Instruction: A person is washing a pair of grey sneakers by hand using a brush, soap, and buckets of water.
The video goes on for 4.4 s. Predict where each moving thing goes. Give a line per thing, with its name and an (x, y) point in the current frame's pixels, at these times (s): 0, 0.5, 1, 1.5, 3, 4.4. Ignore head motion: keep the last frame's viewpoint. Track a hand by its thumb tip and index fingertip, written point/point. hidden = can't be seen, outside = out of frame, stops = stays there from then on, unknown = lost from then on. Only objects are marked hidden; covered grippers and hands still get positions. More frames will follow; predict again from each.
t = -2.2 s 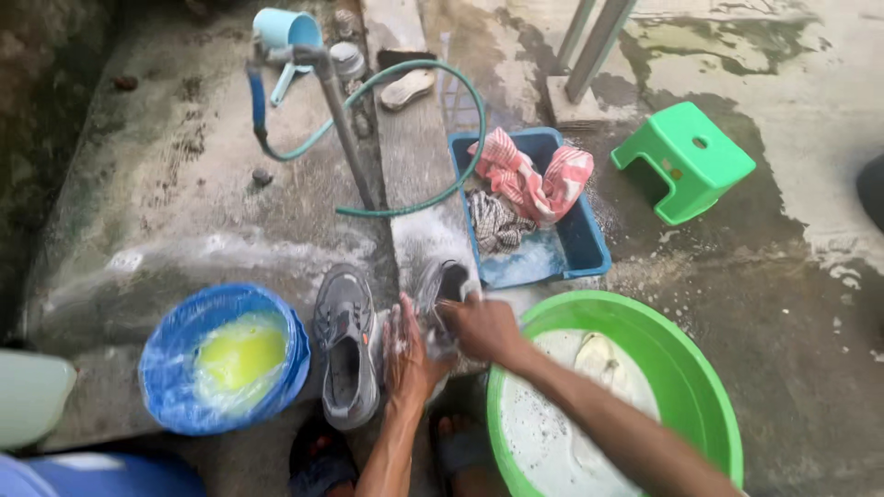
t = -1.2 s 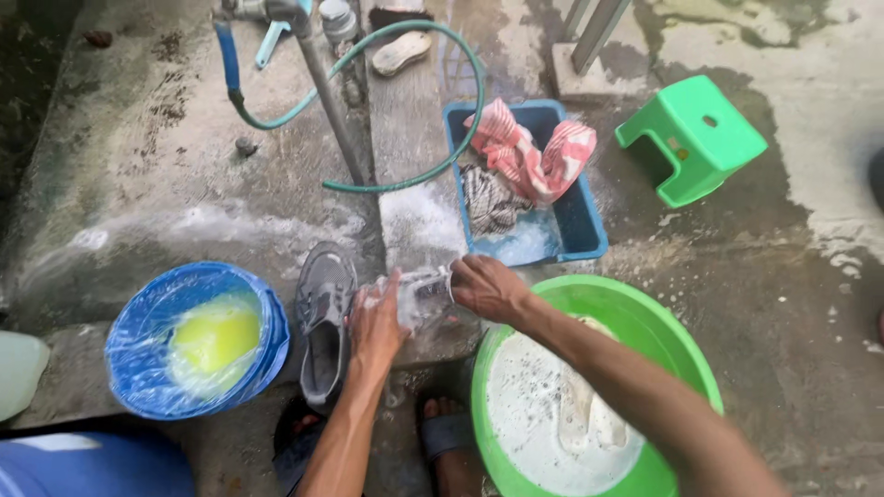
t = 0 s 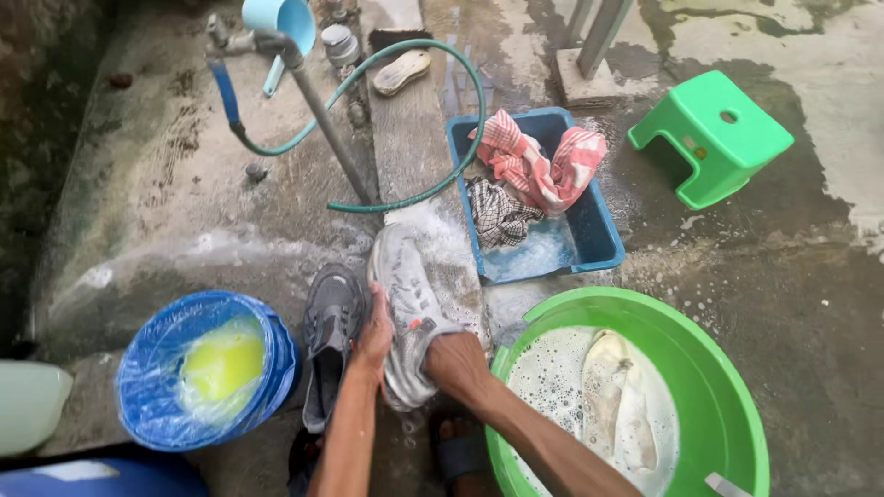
grey sneaker with orange trim: (409, 315) (408, 314) (412, 319) (390, 318) (415, 320) (458, 289)
large wooden scrub brush with white bristles: hidden hidden hidden hidden (467, 398) (447, 365)
left hand: (382, 289)/(382, 287) (367, 285)/(377, 289) (365, 313)/(375, 305) (340, 304)/(362, 290) (409, 291)/(381, 261) (441, 321)/(446, 275)
right hand: (426, 352)/(439, 360) (440, 354)/(447, 367) (416, 361)/(420, 364) (423, 355)/(419, 356) (488, 418)/(491, 370) (464, 355)/(458, 343)

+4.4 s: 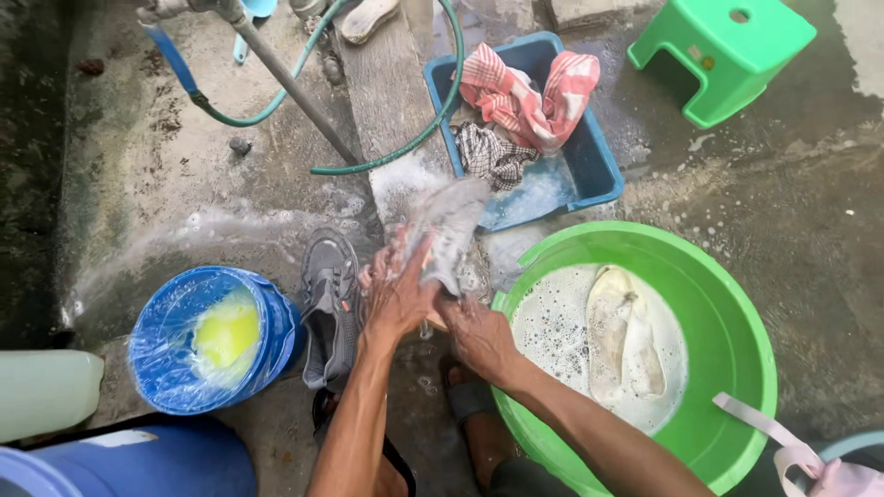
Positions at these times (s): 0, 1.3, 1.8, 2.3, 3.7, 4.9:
grey sneaker with orange trim: (439, 242) (424, 225) (420, 229) (419, 237) (424, 250) (446, 269)
large wooden scrub brush with white bristles: (439, 318) (440, 270) (437, 266) (420, 291) (463, 286) hidden
left hand: (426, 276)/(426, 230) (397, 254)/(365, 245) (395, 236)/(362, 236) (382, 234)/(345, 241) (410, 277)/(380, 266) (412, 271)/(415, 253)
right hand: (455, 307)/(448, 296) (438, 292)/(438, 282) (438, 286)/(423, 283) (419, 306)/(405, 295) (458, 310)/(458, 291) (462, 321)/(466, 317)

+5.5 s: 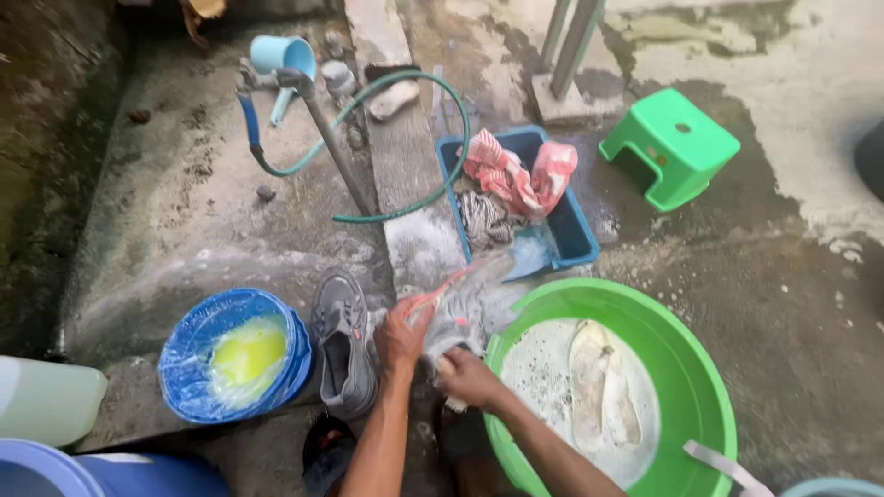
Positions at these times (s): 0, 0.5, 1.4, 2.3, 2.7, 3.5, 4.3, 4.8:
grey sneaker with orange trim: (456, 306) (459, 297) (469, 314) (484, 309) (598, 332) (571, 321) (543, 306) (441, 296)
large wooden scrub brush with white bristles: (450, 380) (483, 339) (503, 335) (600, 250) outside (626, 372) (558, 377) (558, 377)
left hand: (428, 304)/(418, 297) (427, 291)/(420, 289) (439, 302)/(416, 305) (446, 343)/(439, 333) (550, 370)/(557, 345) (520, 356)/(524, 338) (468, 333)/(510, 337) (394, 319)/(386, 304)
right hand: (444, 374)/(443, 346) (450, 364)/(446, 340) (452, 388)/(438, 362) (514, 399)/(522, 343) (635, 461)/(598, 403) (551, 389)/(555, 394) (549, 427)/(559, 403) (584, 403)/(596, 398)

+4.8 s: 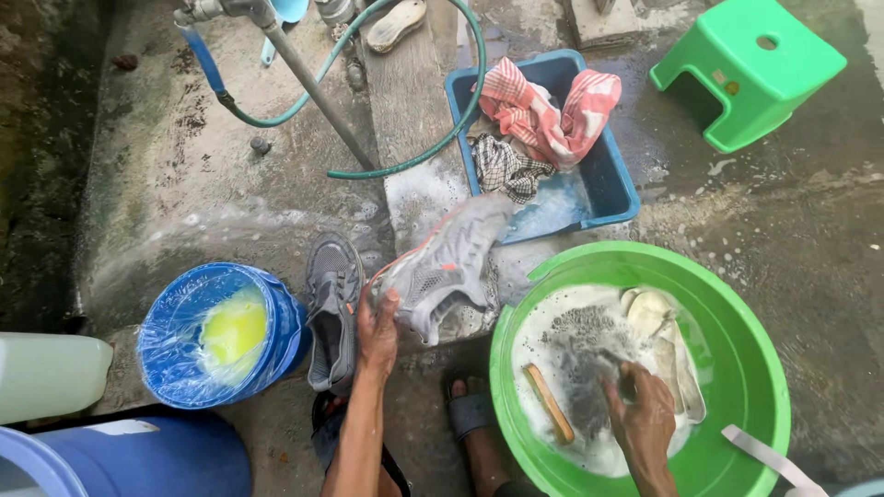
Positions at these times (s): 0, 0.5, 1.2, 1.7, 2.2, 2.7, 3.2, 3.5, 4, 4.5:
grey sneaker with orange trim: (442, 265) (443, 262) (457, 258) (459, 276) (438, 257) (425, 248) (420, 244) (428, 253) (390, 286) (431, 292)
small scrub brush with grey bristles: (617, 376) (495, 364) (445, 310) hidden hidden hidden hidden hidden (460, 269) (469, 295)
left hand: (387, 294)/(382, 274) (425, 308)/(416, 259) (426, 309)/(432, 254) (438, 297)/(425, 261) (398, 257)/(374, 258) (386, 249)/(389, 243) (374, 279)/(371, 278) (387, 275)/(378, 278) (339, 294)/(373, 286) (456, 290)/(407, 247)
right hand: (605, 383)/(620, 378) (512, 351)/(494, 332) (445, 318)/(447, 314) (439, 342)/(448, 337) (419, 323)/(422, 327) (415, 308)/(405, 326) (418, 323)/(427, 337) (435, 344)/(442, 347) (468, 309)/(463, 306) (462, 318)/(460, 301)

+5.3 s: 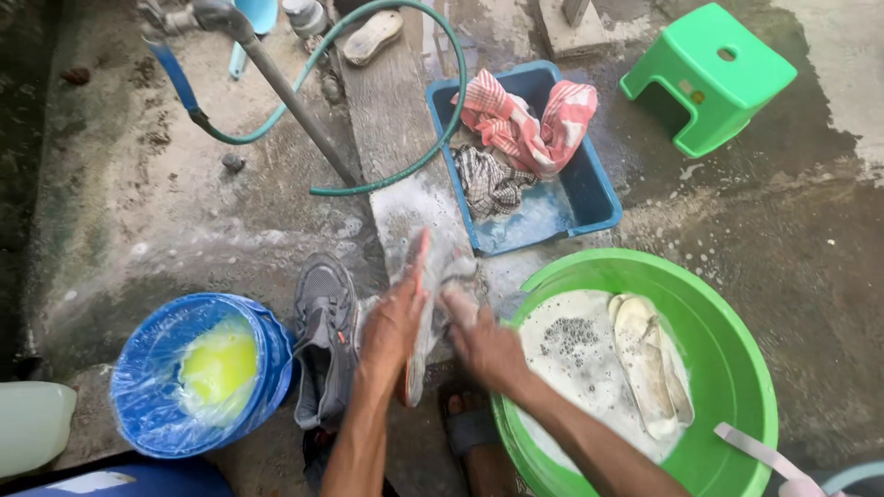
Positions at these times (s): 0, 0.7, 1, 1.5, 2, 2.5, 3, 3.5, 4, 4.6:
grey sneaker with orange trim: (428, 315) (429, 319) (422, 317) (427, 314) (426, 308) (430, 305) (425, 319) (423, 284) (406, 303) (417, 291)
small scrub brush with grey bristles: (459, 306) (468, 289) (456, 299) (484, 325) (417, 342) (409, 334) (443, 272) (400, 323) (428, 258) (386, 353)
left hand: (425, 293)/(418, 255) (402, 304)/(419, 266) (396, 299)/(411, 265) (404, 307)/(413, 275) (408, 385)/(391, 320) (402, 377)/(391, 317) (410, 377)/(394, 321) (420, 358)/(398, 319) (412, 375)/(378, 320) (403, 373)/(372, 334)
right hand: (455, 330)/(449, 291) (429, 344)/(424, 323) (442, 316)/(443, 302) (477, 350)/(460, 327) (423, 338)/(429, 298) (431, 312)/(436, 297) (430, 283)/(449, 267) (392, 344)/(371, 321) (419, 275)/(411, 244) (385, 356)/(373, 338)

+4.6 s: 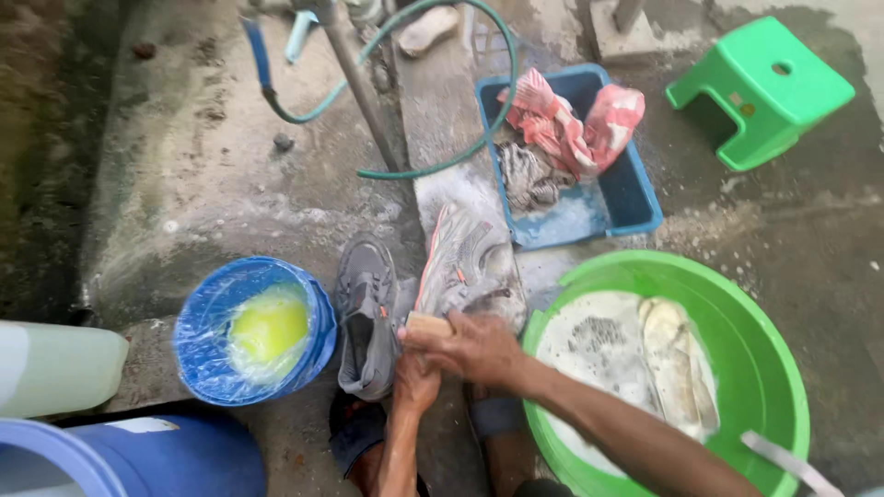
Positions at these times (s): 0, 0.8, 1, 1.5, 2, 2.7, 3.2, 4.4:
grey sneaker with orange trim: (459, 273) (447, 311) (448, 321) (449, 309) (449, 319) (438, 317) (440, 319) (515, 319)
small scrub brush with grey bristles: (430, 329) (485, 262) (468, 270) (479, 254) (460, 250) (449, 258) (453, 263) (559, 283)
left hand: (440, 351)/(412, 312) (453, 346)/(439, 280) (452, 348)/(434, 287) (470, 313)/(439, 258) (467, 316)/(442, 259) (441, 313)/(433, 251) (452, 362)/(421, 307) (497, 363)/(499, 312)
right hand: (429, 331)/(418, 312) (473, 275)/(470, 246) (460, 294)/(454, 264) (459, 258)/(462, 231) (450, 251)/(455, 231) (445, 266)/(446, 239) (437, 290)/(432, 254) (548, 297)/(569, 262)

